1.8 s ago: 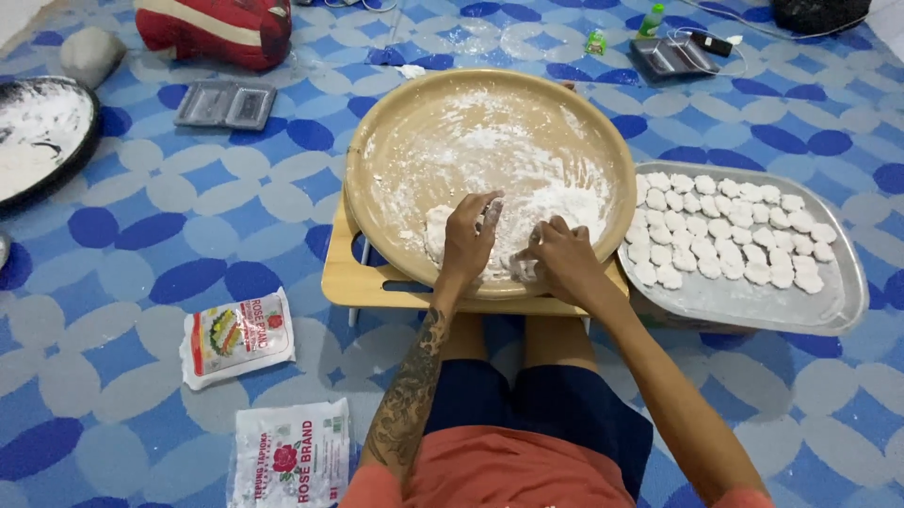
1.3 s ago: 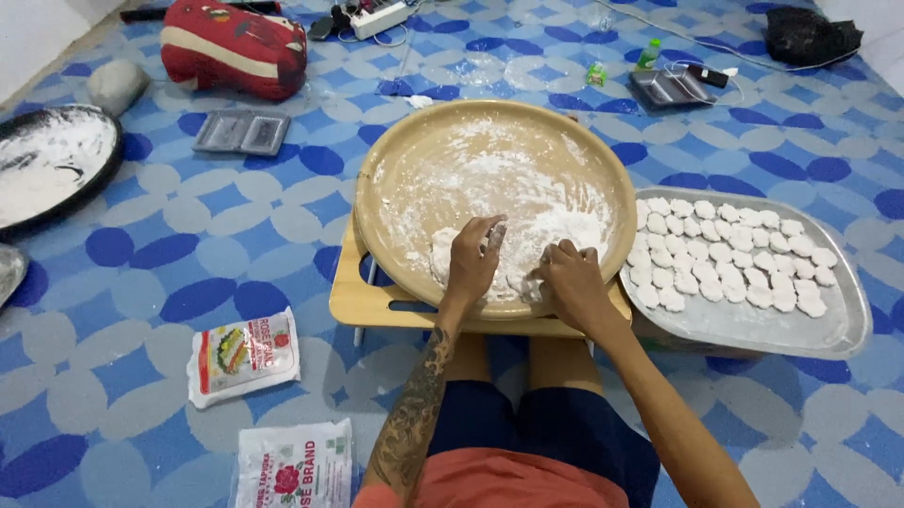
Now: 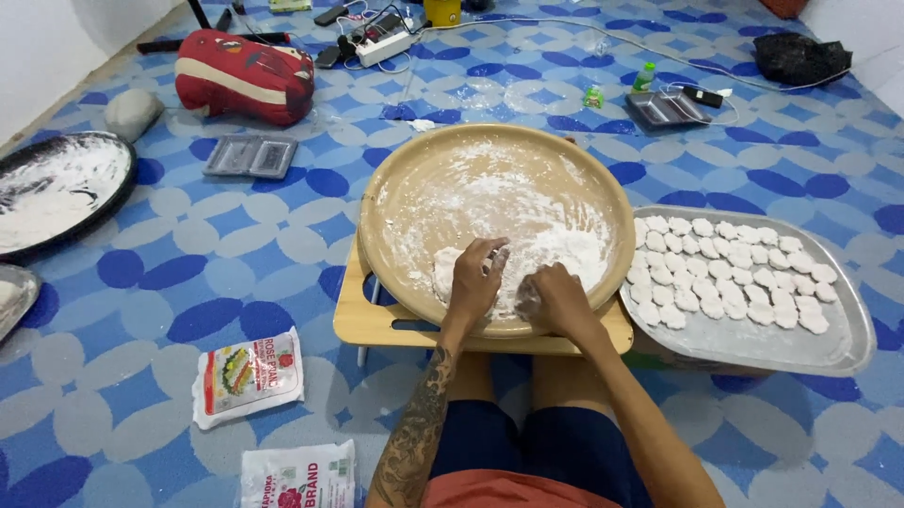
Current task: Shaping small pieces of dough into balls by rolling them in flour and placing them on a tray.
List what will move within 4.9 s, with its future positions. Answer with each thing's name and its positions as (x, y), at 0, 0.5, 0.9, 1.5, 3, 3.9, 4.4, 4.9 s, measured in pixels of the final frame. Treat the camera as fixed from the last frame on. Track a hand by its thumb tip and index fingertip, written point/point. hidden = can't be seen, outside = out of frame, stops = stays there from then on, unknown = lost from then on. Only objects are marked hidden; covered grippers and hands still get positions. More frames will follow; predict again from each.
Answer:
small white dough piece: (525, 299) (527, 251) (524, 253) (520, 257) (521, 258) (523, 255) stops
right hand: (532, 311)/(527, 297) (525, 260)/(537, 251) (529, 260)/(541, 248) (523, 268)/(529, 256) (525, 271)/(531, 258) (526, 259)/(530, 254) stops

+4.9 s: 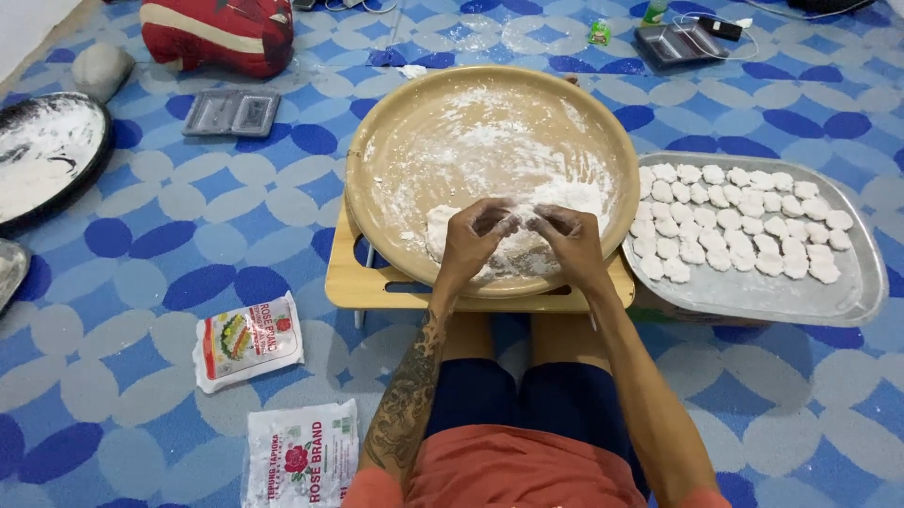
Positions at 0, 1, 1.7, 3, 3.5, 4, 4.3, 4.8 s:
left hand: (513, 220)/(513, 202) (518, 224)/(514, 209) (519, 225)/(518, 203) (518, 219)/(514, 209) (515, 220)/(516, 205) (527, 236)/(522, 203) (518, 224)/(514, 211) (524, 226)/(514, 207)
right hand: (528, 222)/(533, 213) (529, 223)/(528, 215) (530, 226)/(529, 231) (515, 234)/(530, 224) (522, 223)/(532, 215) (525, 219)/(532, 215) (528, 215)/(530, 220) (527, 217)/(533, 208)

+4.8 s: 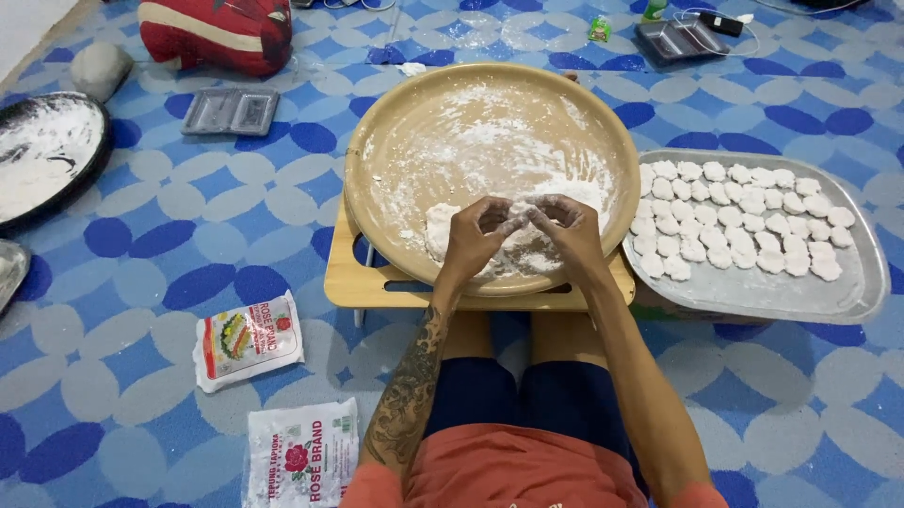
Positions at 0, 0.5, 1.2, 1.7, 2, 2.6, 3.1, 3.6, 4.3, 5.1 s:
small white dough piece: (520, 209) (521, 214) (523, 230) (525, 239) (524, 228) (520, 224) (510, 240) (516, 242) (513, 229) (520, 210)
left hand: (523, 223)/(512, 204) (522, 223)/(514, 199) (500, 206)/(496, 192) (496, 208)/(496, 194) (495, 209)/(496, 195) (493, 208)/(494, 194) (492, 209)/(494, 194) (494, 208)/(495, 193) (500, 210)/(499, 198) (514, 220)/(512, 210)
right hand: (526, 214)/(532, 205) (524, 218)/(529, 218) (529, 226)/(535, 215) (542, 235)/(531, 238) (537, 233)/(530, 223) (528, 235)/(527, 222) (535, 222)/(539, 212) (534, 247)/(528, 244) (516, 227)/(525, 218) (519, 219)/(533, 204)

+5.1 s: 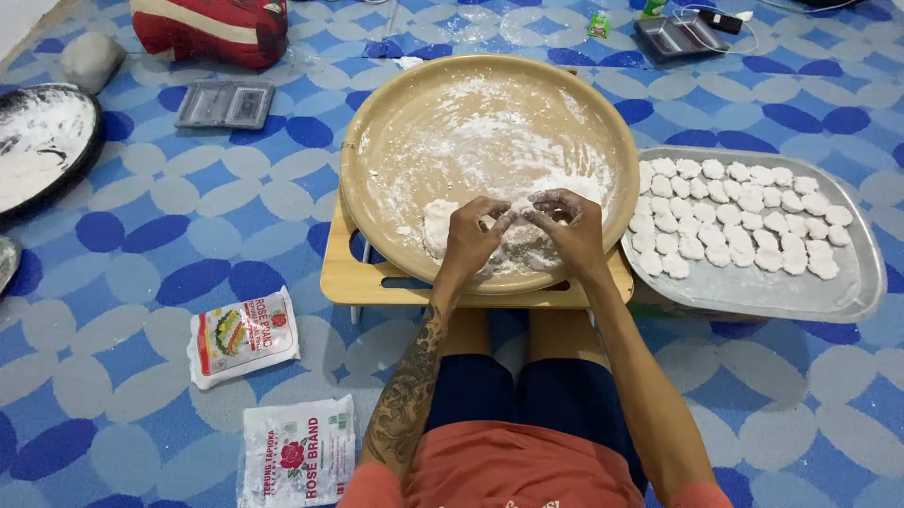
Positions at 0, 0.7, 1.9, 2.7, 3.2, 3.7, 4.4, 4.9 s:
right hand: (519, 216)/(533, 201) (526, 207)/(535, 195) (524, 216)/(531, 205) (521, 216)/(527, 210) (533, 207)/(538, 203) (538, 203)/(546, 196) (528, 215)/(538, 201) (527, 219)/(538, 207)

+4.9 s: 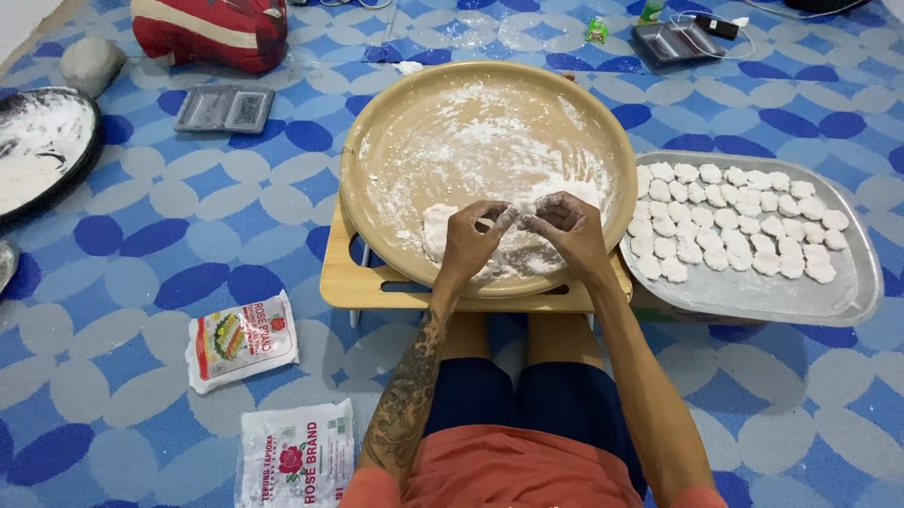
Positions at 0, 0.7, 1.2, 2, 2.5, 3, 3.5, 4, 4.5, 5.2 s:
left hand: (514, 214)/(510, 208) (516, 221)/(510, 208) (517, 220)/(511, 212) (516, 221)/(514, 216) (515, 221)/(510, 210) (516, 220)/(500, 185) (513, 220)/(498, 186) (516, 219)/(500, 183) (523, 218)/(514, 198) (517, 218)/(502, 186)

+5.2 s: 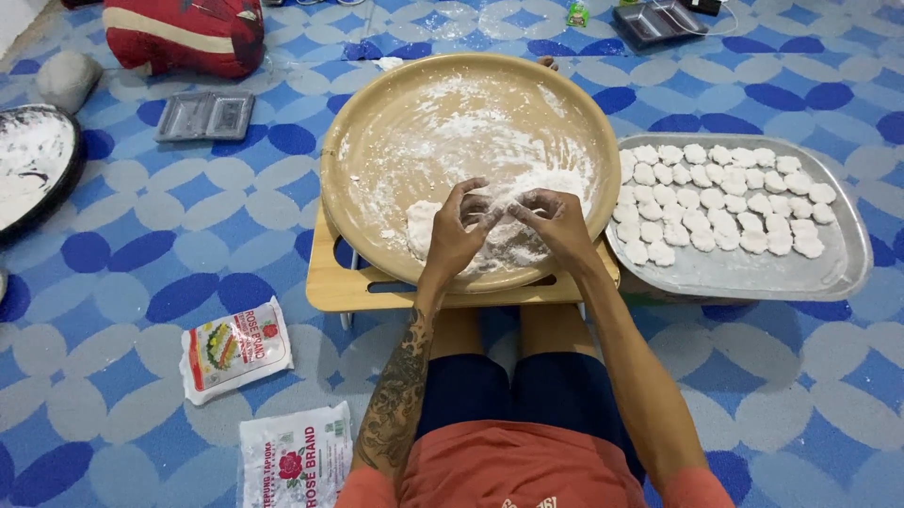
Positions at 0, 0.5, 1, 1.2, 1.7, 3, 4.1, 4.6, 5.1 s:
small white dough piece: (503, 202) (505, 203) (503, 203) (503, 203) (503, 208) (505, 206) (716, 247) (702, 248) (686, 254)
left hand: (500, 213)/(483, 181) (501, 214)/(483, 181) (502, 216)/(483, 182) (501, 215)/(483, 183) (497, 211)/(491, 196) (498, 210)/(492, 190) (687, 254)/(688, 245) (660, 236)/(664, 229) (479, 226)/(485, 215)
right hand: (508, 210)/(513, 206) (506, 213)/(514, 203) (506, 213)/(515, 202) (507, 212)/(516, 202) (505, 219)/(514, 202) (512, 213)/(517, 205) (716, 255)/(725, 240) (705, 244)/(711, 233) (541, 236)/(541, 227)

